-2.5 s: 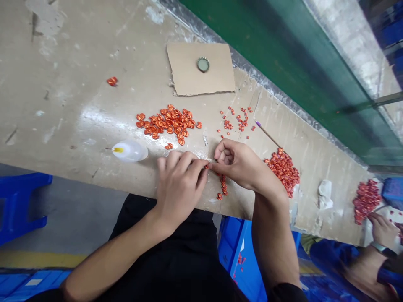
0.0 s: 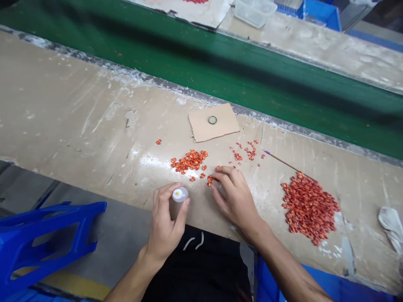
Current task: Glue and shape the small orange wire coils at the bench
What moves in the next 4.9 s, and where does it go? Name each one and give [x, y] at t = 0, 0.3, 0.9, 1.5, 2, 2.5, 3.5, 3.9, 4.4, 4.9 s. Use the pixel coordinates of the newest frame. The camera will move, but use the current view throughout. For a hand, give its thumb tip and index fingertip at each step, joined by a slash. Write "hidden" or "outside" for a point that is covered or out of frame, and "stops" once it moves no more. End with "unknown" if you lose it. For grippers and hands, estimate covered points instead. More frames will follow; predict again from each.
translucent glue bottle with yellow nozzle: [180, 196] [196, 205] [245, 207] [255, 178] [261, 182] [260, 182] [265, 180] [252, 187] [262, 186] [267, 181]
left hand: [184, 201]/[183, 186] [196, 210]/[202, 194] [236, 219]/[238, 198] [216, 190]/[222, 180] [218, 187]/[225, 175] [215, 187]/[217, 184] [232, 208]/[246, 196] [218, 198]/[229, 187] [233, 205]/[231, 202] [233, 197]/[233, 197]
right hand: [213, 185]/[208, 177] [207, 187]/[199, 178] [234, 216]/[239, 189] [245, 177]/[250, 170] [251, 180]/[252, 174] [251, 180]/[252, 175] [254, 179]/[255, 173] [240, 189]/[242, 180] [253, 183]/[258, 176] [257, 178]/[260, 173]

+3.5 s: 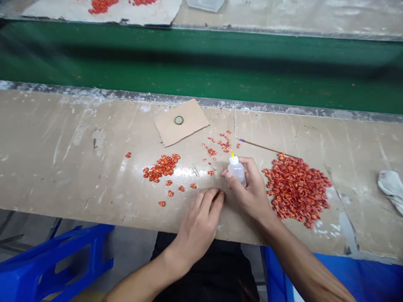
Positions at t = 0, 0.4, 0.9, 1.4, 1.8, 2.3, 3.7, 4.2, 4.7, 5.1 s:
translucent glue bottle with yellow nozzle: [236, 172] [226, 181] [233, 179] [237, 173] [239, 172] [238, 173] [258, 193] [242, 195] [242, 196] [246, 196]
left hand: [212, 206]/[224, 191] [197, 200]/[204, 186] [214, 203]/[210, 201] [212, 195]/[212, 195] [213, 195]/[214, 197] [208, 197]/[213, 195] [211, 204]/[217, 200] stops
right hand: [225, 173]/[228, 166] [215, 186]/[216, 176] [223, 178]/[230, 168] [226, 172]/[232, 165] [229, 171]/[239, 166] [231, 172]/[239, 166] [247, 189]/[245, 189] [226, 197]/[231, 194] [227, 196]/[231, 194] [230, 195]/[234, 194]

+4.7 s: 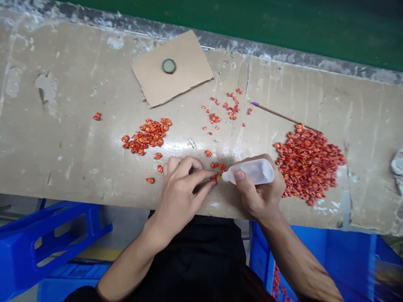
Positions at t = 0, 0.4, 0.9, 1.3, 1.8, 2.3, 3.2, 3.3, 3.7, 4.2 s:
translucent glue bottle with yellow nozzle: [251, 173] [256, 173] [270, 145] [256, 152] [251, 154] [250, 154] [264, 148] [262, 150] [253, 153] [247, 155]
small orange wire coil: [208, 154] [208, 154] [208, 154] [208, 154] [208, 154] [208, 154] [209, 157] [209, 162] [210, 163] [211, 167]
left hand: [212, 179]/[217, 175] [212, 179]/[218, 174] [214, 180]/[219, 173] [209, 170]/[214, 166] [209, 170]/[212, 169] [210, 170]/[215, 165] [206, 160]/[211, 156] [206, 164]/[211, 158] [208, 165]/[208, 163] [207, 169]/[211, 164]
right hand: [231, 173]/[236, 171] [237, 172]/[241, 171] [259, 139]/[253, 149] [240, 150]/[244, 158] [231, 153]/[239, 160] [234, 152]/[238, 160] [251, 143]/[248, 151] [245, 147]/[246, 153] [231, 154]/[238, 155] [226, 157]/[233, 158]

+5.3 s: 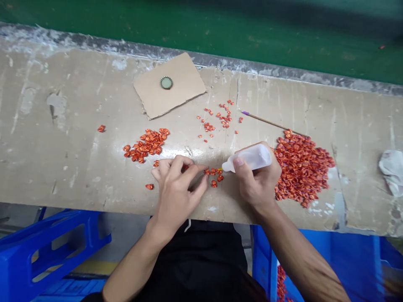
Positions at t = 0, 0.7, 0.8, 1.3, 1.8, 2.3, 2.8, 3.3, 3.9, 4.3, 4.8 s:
left hand: [203, 173]/[207, 169] [208, 174]/[212, 170] [209, 174]/[213, 172] [210, 174]/[214, 173] [211, 175]/[214, 172] [210, 173]/[215, 170] [217, 182]/[219, 176] [214, 181]/[216, 177] [218, 179]/[216, 181] [218, 178]/[216, 180] [222, 190]/[223, 181]
right hand: [231, 157]/[240, 166] [233, 154]/[243, 167] [232, 155]/[243, 167] [227, 159]/[236, 168] [229, 158]/[237, 169] [235, 158]/[245, 167] [234, 158]/[243, 168] [231, 157]/[242, 170] [232, 157]/[242, 170] [239, 157]/[246, 166] [230, 167]/[244, 137]

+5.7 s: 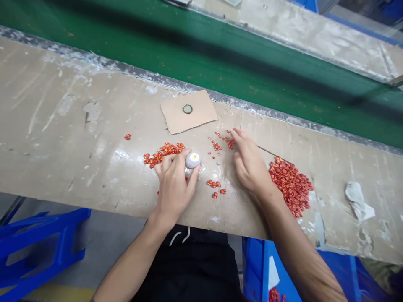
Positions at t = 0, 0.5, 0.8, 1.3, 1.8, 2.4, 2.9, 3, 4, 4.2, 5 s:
small orange wire coil: [215, 195] [215, 195] [215, 195] [215, 196] [216, 202] [221, 202] [221, 202] [221, 202] stops
left hand: [196, 166]/[193, 153] [197, 168]/[193, 154] [192, 184]/[188, 172] [211, 200]/[214, 196] [213, 202]/[215, 200] [218, 203]/[218, 202] [217, 204]/[217, 203] [217, 204]/[217, 203] [218, 204]/[221, 203] [219, 204]/[221, 203] [219, 203]/[219, 206]
right hand: [237, 154]/[228, 131] [225, 162]/[220, 142] [240, 181]/[230, 163] [237, 170]/[233, 171] [237, 193]/[230, 192] [230, 197]/[231, 201] [234, 201]/[230, 198] [233, 201]/[230, 199] [224, 204]/[225, 208] stops

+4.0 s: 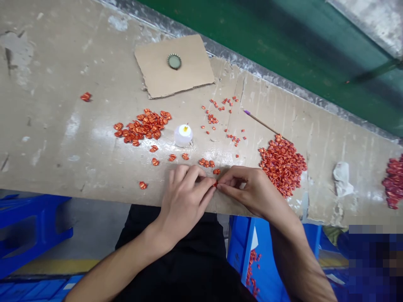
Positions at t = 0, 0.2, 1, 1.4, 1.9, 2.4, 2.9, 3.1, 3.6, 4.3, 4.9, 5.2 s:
left hand: [211, 185]/[214, 184] [212, 185]/[214, 184] [212, 184]/[212, 187] [213, 185]/[211, 188] [205, 183]/[207, 184] [214, 176]/[216, 173] [215, 177]/[214, 174] [212, 179]/[212, 175] [211, 179]/[211, 176] [211, 179]/[211, 178] [213, 181]/[214, 180] [214, 180]/[214, 181]
right hand: [217, 185]/[218, 189] [218, 184]/[220, 187] [219, 186]/[218, 190] [217, 183]/[222, 186] [241, 157]/[239, 154] [230, 170]/[229, 171] [224, 177]/[219, 173] [223, 176]/[220, 176] [220, 178]/[216, 181] [226, 179]/[221, 181] [218, 183]/[219, 184] [217, 182]/[218, 181]

